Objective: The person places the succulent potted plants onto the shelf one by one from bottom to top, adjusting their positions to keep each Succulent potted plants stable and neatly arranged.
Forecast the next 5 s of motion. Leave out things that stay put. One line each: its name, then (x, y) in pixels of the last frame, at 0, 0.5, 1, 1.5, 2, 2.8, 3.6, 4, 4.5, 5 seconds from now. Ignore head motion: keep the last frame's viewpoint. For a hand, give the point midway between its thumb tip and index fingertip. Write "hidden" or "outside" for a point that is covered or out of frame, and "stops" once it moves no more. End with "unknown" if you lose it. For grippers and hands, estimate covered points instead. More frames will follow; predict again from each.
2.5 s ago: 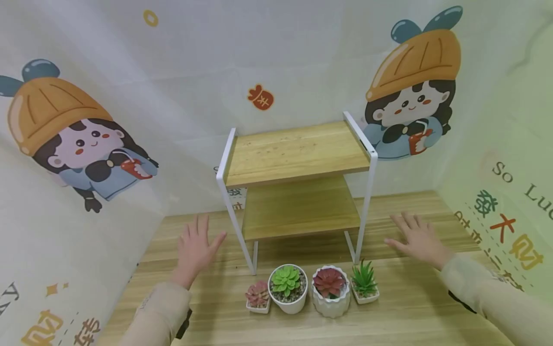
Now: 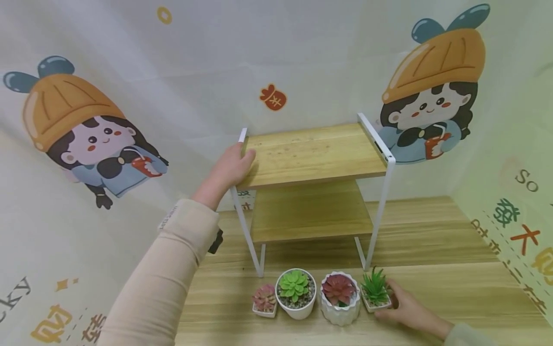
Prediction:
spiky green succulent in square white pot: (375, 293) (375, 293) (377, 292) (380, 287) (376, 276) (332, 244) (288, 223) (278, 221) (274, 218) (273, 216)
right hand: (364, 288) (365, 287) (366, 286) (370, 280) (365, 270) (325, 241) (284, 222) (276, 220) (271, 219) (269, 217)

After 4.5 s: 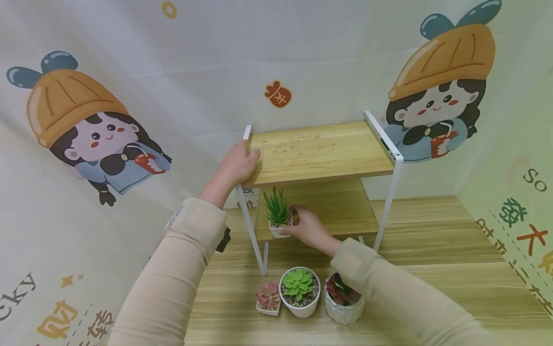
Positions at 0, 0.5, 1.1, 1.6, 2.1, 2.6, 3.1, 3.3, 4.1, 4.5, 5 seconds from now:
right hand: (275, 217) (273, 215) (273, 213) (279, 211) (314, 237) (332, 278) (335, 280) (334, 282) (332, 283) (333, 283) (342, 279)

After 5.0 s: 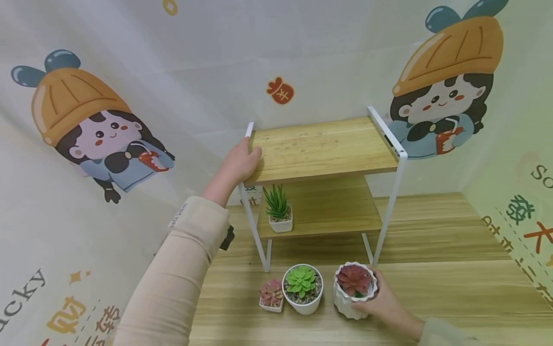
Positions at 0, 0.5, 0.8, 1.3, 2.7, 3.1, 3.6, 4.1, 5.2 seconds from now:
dark red succulent in ribbed white pot: (354, 289) (355, 277) (346, 260) (338, 225) (342, 210) (343, 207) (344, 204) stops
right hand: (345, 277) (346, 265) (337, 248) (329, 213) (338, 200) (339, 199) (341, 196) (339, 207) (300, 277)

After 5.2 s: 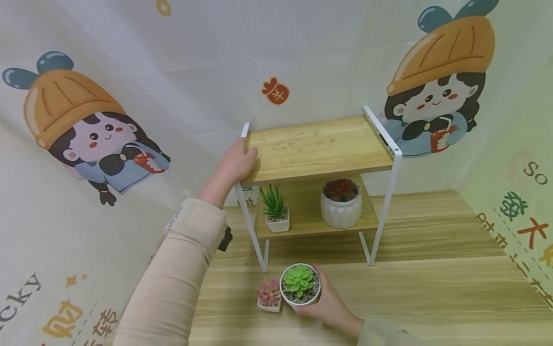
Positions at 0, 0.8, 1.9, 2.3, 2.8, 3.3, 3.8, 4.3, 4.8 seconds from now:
green rosette succulent in round white pot: (300, 286) (302, 289) (326, 273) (331, 238) (340, 179) (345, 138) (349, 134) (345, 133) (344, 132)
right hand: (297, 277) (297, 279) (320, 259) (327, 223) (336, 165) (339, 125) stops

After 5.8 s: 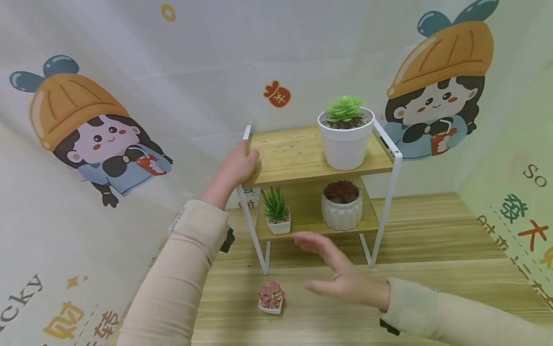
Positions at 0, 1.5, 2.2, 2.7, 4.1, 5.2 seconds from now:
pink succulent in square white pot: (271, 297) (271, 297) (273, 300) (281, 310) (296, 259) (291, 185)
right hand: (294, 249) (265, 289) (267, 293) (273, 300) (291, 255) (286, 180)

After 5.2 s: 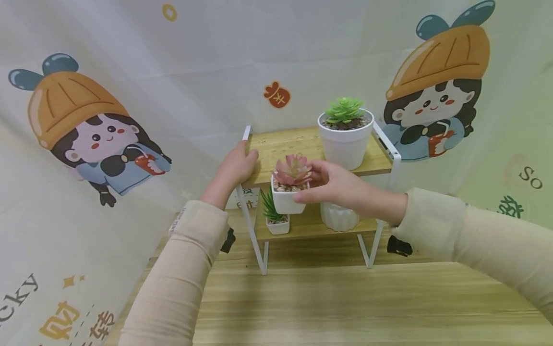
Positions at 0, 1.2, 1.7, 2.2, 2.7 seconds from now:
pink succulent in square white pot: (291, 185) (283, 158) (280, 155) (276, 153) (272, 152)
right hand: (286, 180) (280, 155) (276, 153) (274, 151) (269, 150)

